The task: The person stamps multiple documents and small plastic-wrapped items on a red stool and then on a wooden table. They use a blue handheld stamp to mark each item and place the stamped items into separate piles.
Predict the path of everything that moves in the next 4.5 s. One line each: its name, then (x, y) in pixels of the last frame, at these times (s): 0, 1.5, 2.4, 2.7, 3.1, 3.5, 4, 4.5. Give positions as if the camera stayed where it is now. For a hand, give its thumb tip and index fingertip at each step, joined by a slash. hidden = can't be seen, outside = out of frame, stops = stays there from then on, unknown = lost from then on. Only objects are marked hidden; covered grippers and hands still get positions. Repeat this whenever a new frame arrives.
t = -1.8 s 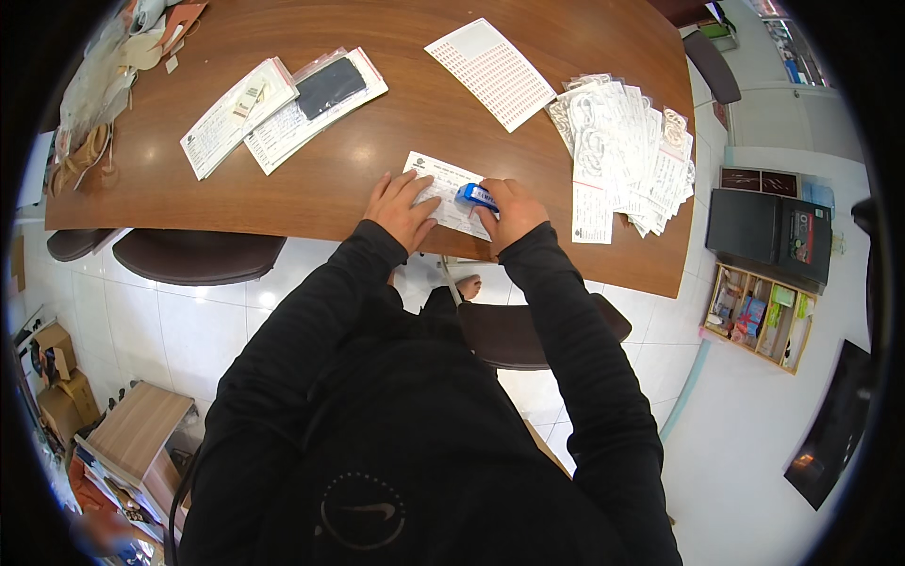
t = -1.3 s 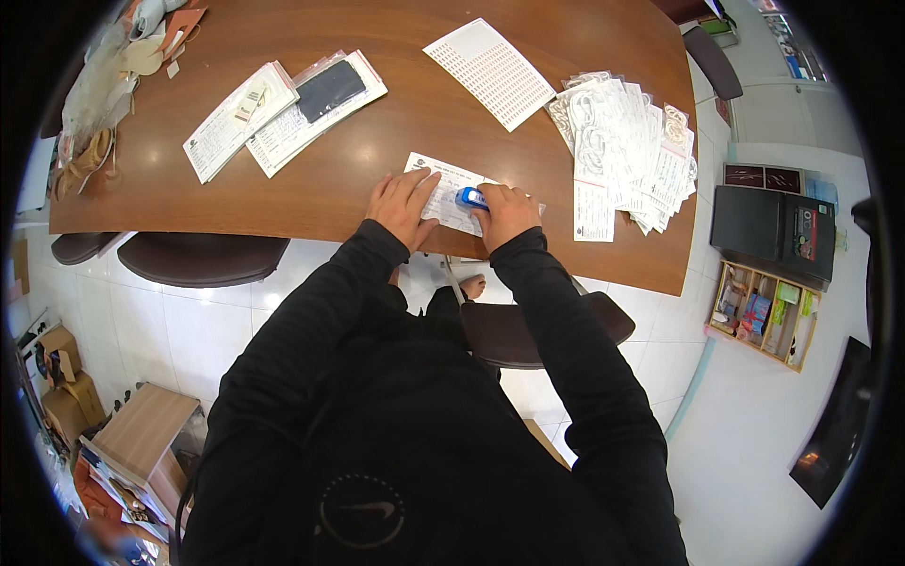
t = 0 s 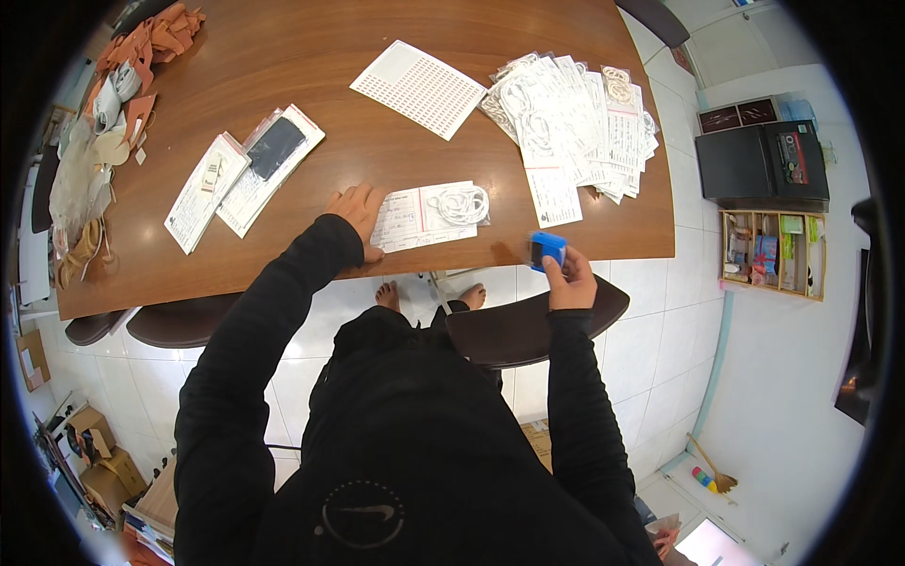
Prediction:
blue handheld stamp: (546, 252) (561, 275) (581, 283) (551, 245) (509, 190) (476, 185) (474, 177) (467, 197)
white card with bagged white rings: (427, 215) (405, 103) stops
white card with bagged white rings: (546, 163) (545, 173) (516, 214) (472, 202) (462, 210) (457, 211) (453, 209) (447, 210)
left hand: (377, 255)/(382, 197) (523, 170)/(500, 156) (492, 270)/(503, 245) (447, 249)/(458, 220) (450, 244)/(461, 226) (456, 241)/(466, 226) (457, 242)/(466, 222) (446, 244)/(448, 225)
right hand: (545, 258)/(558, 247) (560, 283)/(573, 275) (582, 292)/(591, 284) (553, 252)/(563, 240) (511, 201)/(520, 176) (479, 198)/(482, 174) (480, 190)/(480, 164) (473, 209)/(472, 183)

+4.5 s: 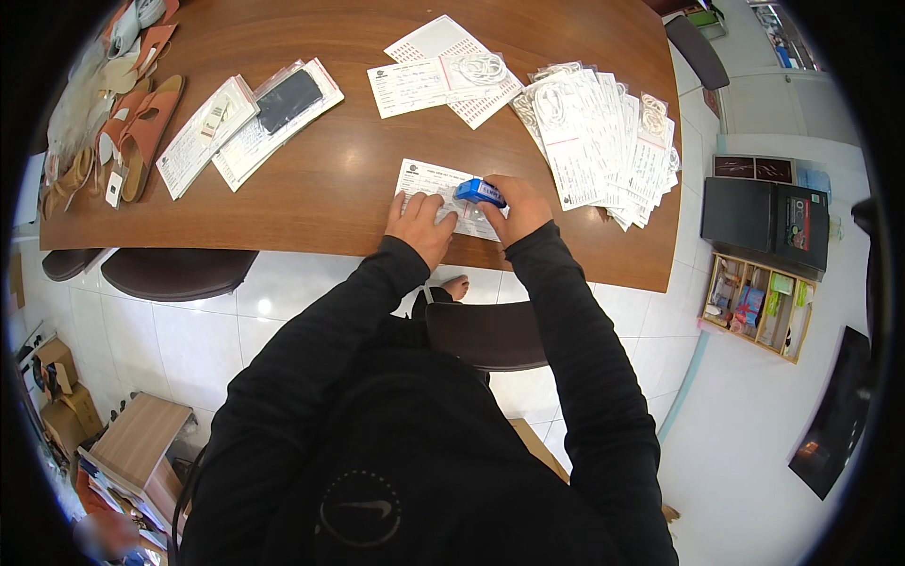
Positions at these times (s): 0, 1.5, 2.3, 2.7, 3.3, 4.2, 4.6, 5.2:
blue handheld stamp: (479, 192) (567, 259) (561, 297) (550, 294) (555, 293) (507, 195) (487, 184) (513, 185)
white card with bagged white rings: (457, 202) (468, 204) (432, 76) stops
white card with bagged white loops: (570, 144) (570, 144) (570, 144) (570, 144) (555, 172) (488, 212) (486, 205) (476, 236)
left hand: (446, 236)/(452, 217) (418, 230)/(441, 167) (401, 129)/(399, 57) (495, 128)/(509, 85) (509, 132)/(507, 112) (443, 232)/(455, 208) (454, 237)/(461, 216) (437, 206)/(456, 193)
right hand: (482, 206)/(488, 180) (567, 266)/(579, 257) (563, 301)/(573, 295) (550, 301)/(560, 293) (556, 301)/(566, 290) (505, 199)/(523, 196) (479, 190)/(501, 179) (510, 191)/(529, 183)

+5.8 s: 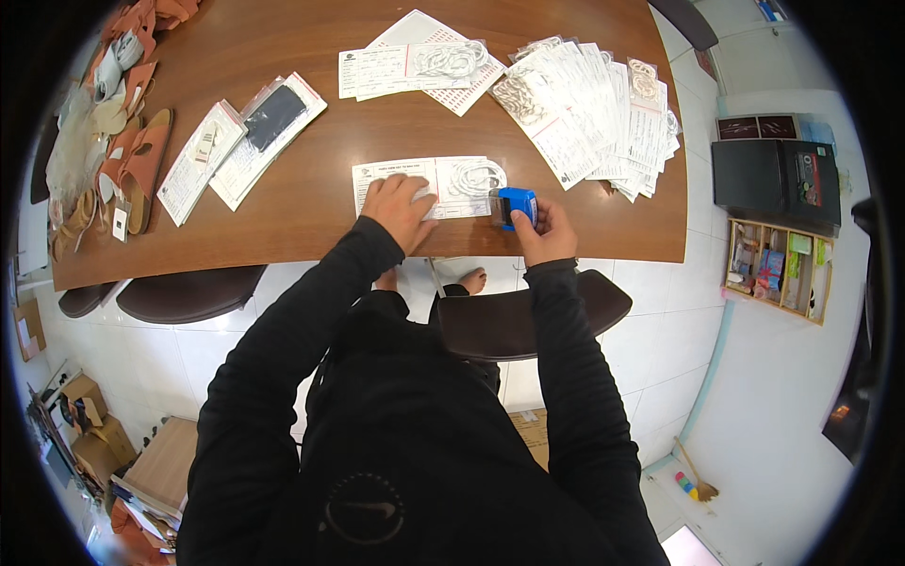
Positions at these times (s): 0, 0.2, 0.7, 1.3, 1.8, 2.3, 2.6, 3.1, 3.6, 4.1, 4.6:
blue handheld stamp: (515, 208) (511, 208) (521, 206) (540, 218) (507, 204) (490, 181) (467, 168) (443, 169) (446, 175) (443, 179) (439, 179)
left hand: (430, 226)/(435, 197) (434, 234)/(434, 200) (441, 226)/(439, 191) (435, 231)/(437, 189) (432, 233)/(441, 198) (433, 237)/(440, 202) (433, 246)/(440, 213) stops
right hand: (516, 214)/(530, 204) (513, 214)/(528, 204) (520, 211)/(535, 202) (546, 218)/(548, 218) (508, 208)/(522, 198) (490, 190)/(505, 168) (470, 180)/(476, 154) (452, 180)/(449, 157) (456, 186)/(450, 163) stops

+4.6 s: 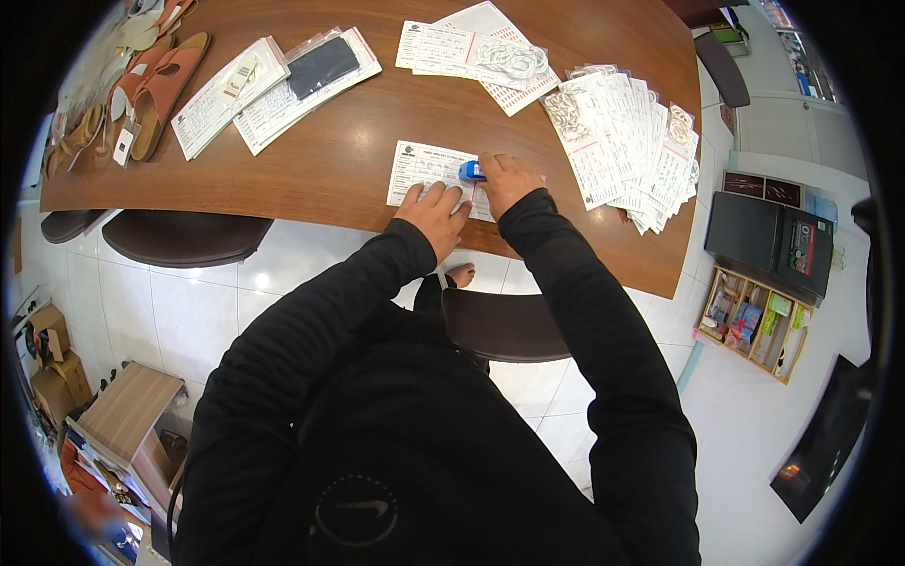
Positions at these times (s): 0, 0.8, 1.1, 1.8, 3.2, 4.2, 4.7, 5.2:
blue handheld stamp: (472, 171) (569, 187) (589, 268) (566, 304) (560, 267) (534, 179) (531, 185) (513, 167)
white card with bagged white loops: (454, 183) (465, 185) (473, 190) (488, 49) (480, 45) stops
white card with bagged gold chain: (584, 149) (584, 149) (584, 149) (584, 149) (509, 200) (475, 194) stops
left hand: (454, 236)/(465, 204) (447, 236)/(462, 200) (421, 214)/(447, 151) (451, 87)/(463, 29) (465, 243)/(485, 223) (478, 233)/(485, 206) (476, 217)/(483, 196) (472, 232)/(482, 213)
right hand: (486, 181)/(483, 163) (565, 201)/(580, 185) (593, 270)/(595, 267) (567, 311)/(573, 305) (561, 276)/(566, 267) (529, 190)/(547, 173) (529, 197)/(546, 180) (512, 179)/(523, 157)

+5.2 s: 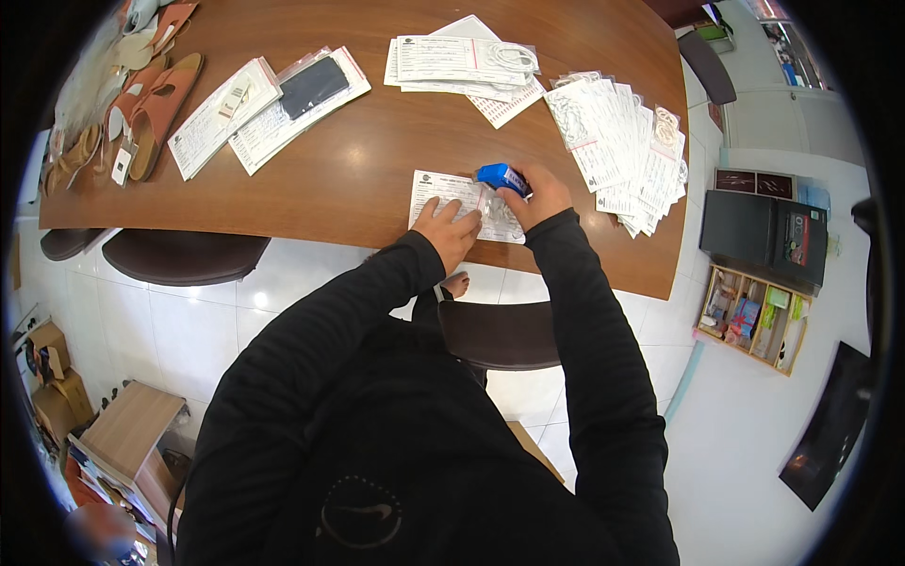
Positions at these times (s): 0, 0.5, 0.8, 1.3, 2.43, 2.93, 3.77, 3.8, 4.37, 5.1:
blue handheld stamp: (502, 178) (507, 183) (498, 193) (493, 196) (483, 199) (542, 191) (574, 296) (573, 297) (550, 295) (542, 276)
white card with bagged gold chain: (471, 207) (473, 210) (473, 210) (473, 209) (471, 207) (476, 210) (477, 73) (476, 66) (467, 65) (467, 65)
white card with bagged silver chain: hidden hidden hidden hidden hidden (580, 142) (580, 142) (580, 142) (580, 142) (456, 167)
left hand: (465, 245)/(474, 225) (469, 249)/(481, 231) (469, 250)/(480, 229) (469, 249)/(480, 230) (470, 251)/(479, 230) (466, 245)/(483, 224) (463, 95)/(463, 37) (460, 91)/(460, 35) (559, 124)/(553, 70) (424, 172)/(416, 159)
right hand: (502, 190)/(511, 168) (507, 197)/(516, 174) (500, 205)/(507, 181) (497, 208)/(500, 185) (489, 212)/(494, 194) (539, 209)/(552, 187) (574, 301)/(581, 294) (572, 302)/(580, 295) (549, 303)/(557, 295) (543, 285)/(548, 274)

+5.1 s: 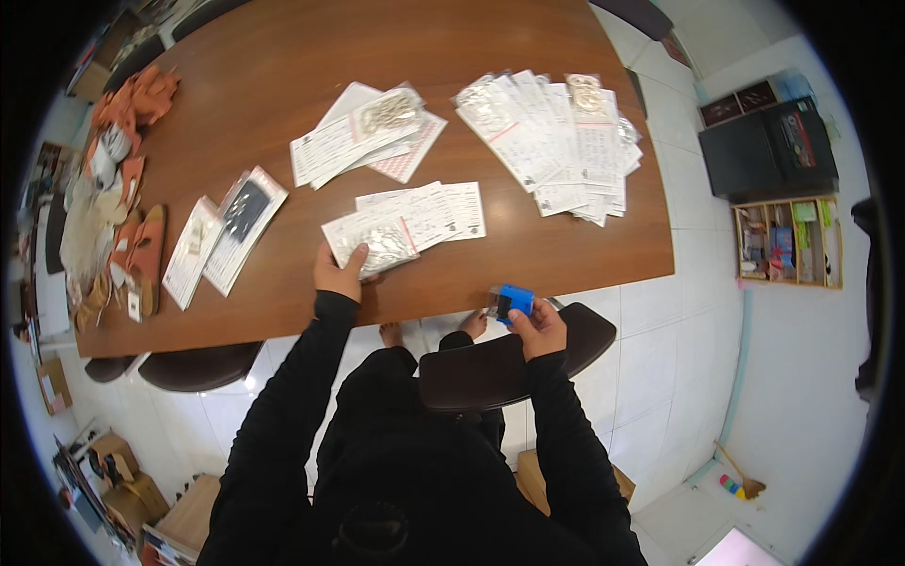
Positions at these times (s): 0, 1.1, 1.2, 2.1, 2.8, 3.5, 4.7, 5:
blue handheld stamp: (512, 303) (471, 235) (471, 250) (497, 259) (513, 281) (540, 336) stops
white card with bagged silver chain: (385, 233) (389, 280) (393, 272) (394, 268) (394, 264) (392, 272) stops
white card with bagged gold buckles: (433, 214) (459, 193) stops
left hand: (362, 247)/(354, 237) (378, 305)/(380, 276) (388, 300)/(387, 269) (381, 303)/(390, 282) (380, 292)/(386, 267) (172, 167)/(174, 115) (331, 289)/(317, 255) (329, 289)/(316, 255)
right hand: (513, 312)/(520, 298) (470, 235)/(479, 232) (469, 252)/(479, 246) (494, 264)/(505, 255) (514, 283)/(522, 277) (536, 339)/(556, 330) (536, 346)/(556, 338) (537, 347)/(557, 339)

